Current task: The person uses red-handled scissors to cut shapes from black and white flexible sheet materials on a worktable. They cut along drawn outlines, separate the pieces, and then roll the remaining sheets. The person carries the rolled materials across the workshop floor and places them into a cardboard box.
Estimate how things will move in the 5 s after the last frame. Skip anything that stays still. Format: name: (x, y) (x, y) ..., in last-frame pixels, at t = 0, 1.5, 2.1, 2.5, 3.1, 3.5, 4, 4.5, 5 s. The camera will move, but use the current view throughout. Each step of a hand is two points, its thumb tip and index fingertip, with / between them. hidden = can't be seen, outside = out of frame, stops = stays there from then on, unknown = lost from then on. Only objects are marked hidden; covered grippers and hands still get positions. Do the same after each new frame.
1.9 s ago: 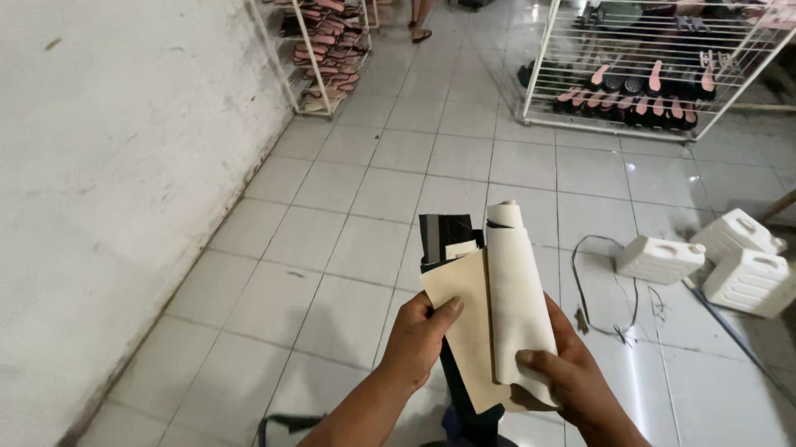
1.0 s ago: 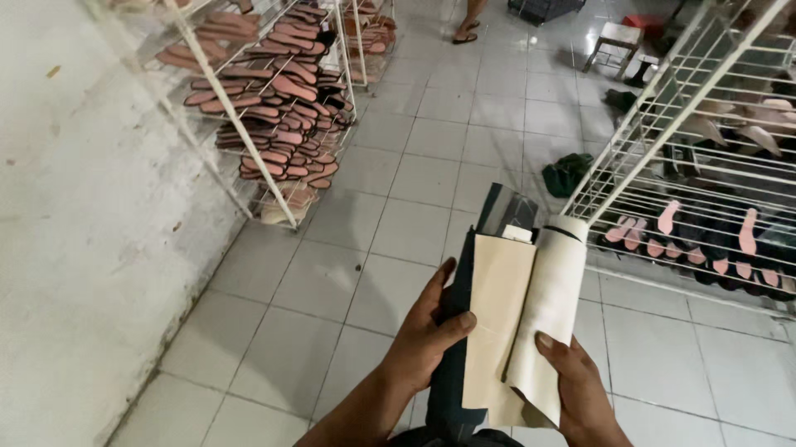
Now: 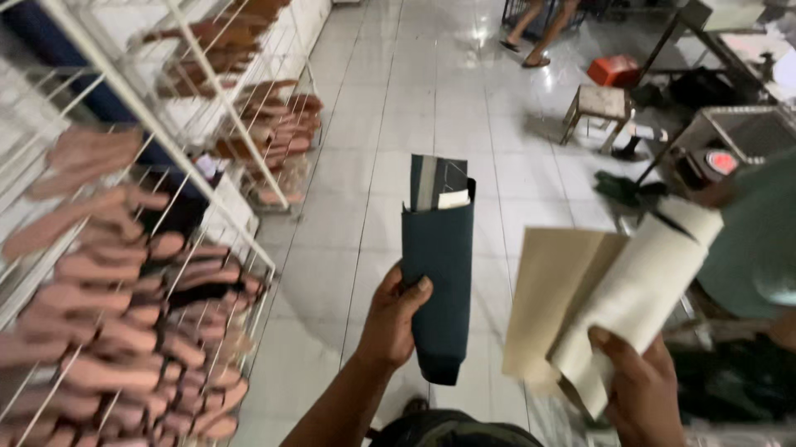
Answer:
rolled cream-white sheets: (616, 304) (575, 0) outside outside outside outside outside outside hidden
rolled dark teal sheet bundle: (439, 273) outside outside outside outside outside outside outside outside
left hand: (422, 285)/(428, 268) outside/(526, 0) outside outside outside outside outside outside outside
right hand: (599, 335)/(605, 312) (566, 1)/(575, 7) outside outside outside outside outside outside outside

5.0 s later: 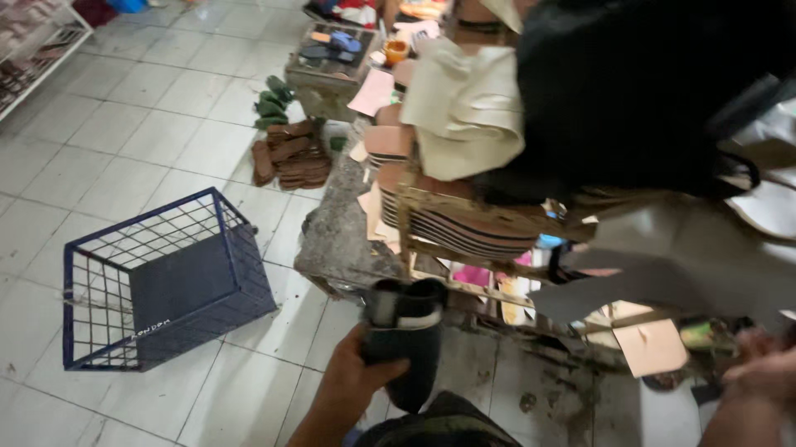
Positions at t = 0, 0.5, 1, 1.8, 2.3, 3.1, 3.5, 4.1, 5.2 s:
rolled dark teal sheet bundle: (405, 340) (228, 358) outside outside outside outside outside outside outside
left hand: (400, 365)/(395, 339) (218, 374)/(219, 341) outside outside outside outside outside outside outside
right hand: (776, 327)/(779, 331) (305, 364)/(301, 337) outside outside outside outside outside outside outside

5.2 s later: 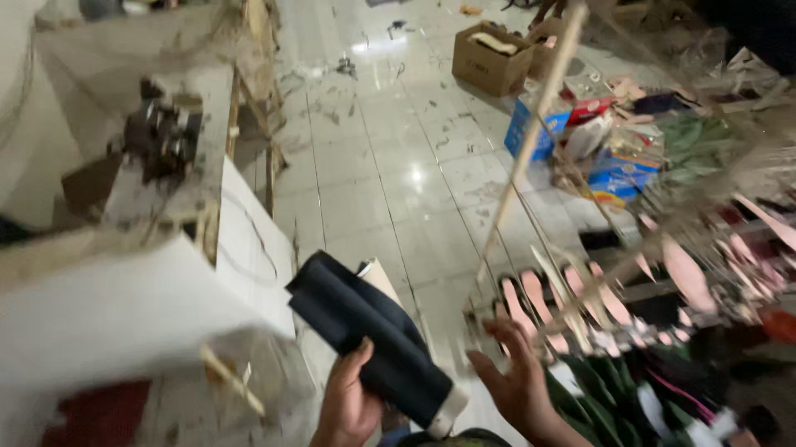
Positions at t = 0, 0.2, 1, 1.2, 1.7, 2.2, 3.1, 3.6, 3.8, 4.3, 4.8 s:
rolled dark teal sheet bundle: (371, 338) (422, 205) (485, 34) (498, 26) (564, 18) outside outside outside outside outside outside
left hand: (366, 345)/(379, 330) (420, 207)/(424, 206) (474, 33)/(483, 30) (475, 5)/(488, 14) (473, 19)/(470, 28) outside outside outside outside outside outside
right hand: (476, 361)/(486, 332) (466, 272)/(472, 246) (461, 68)/(484, 54) (484, 52)/(494, 55) (571, 14)/(569, 21) outside outside outside outside outside outside

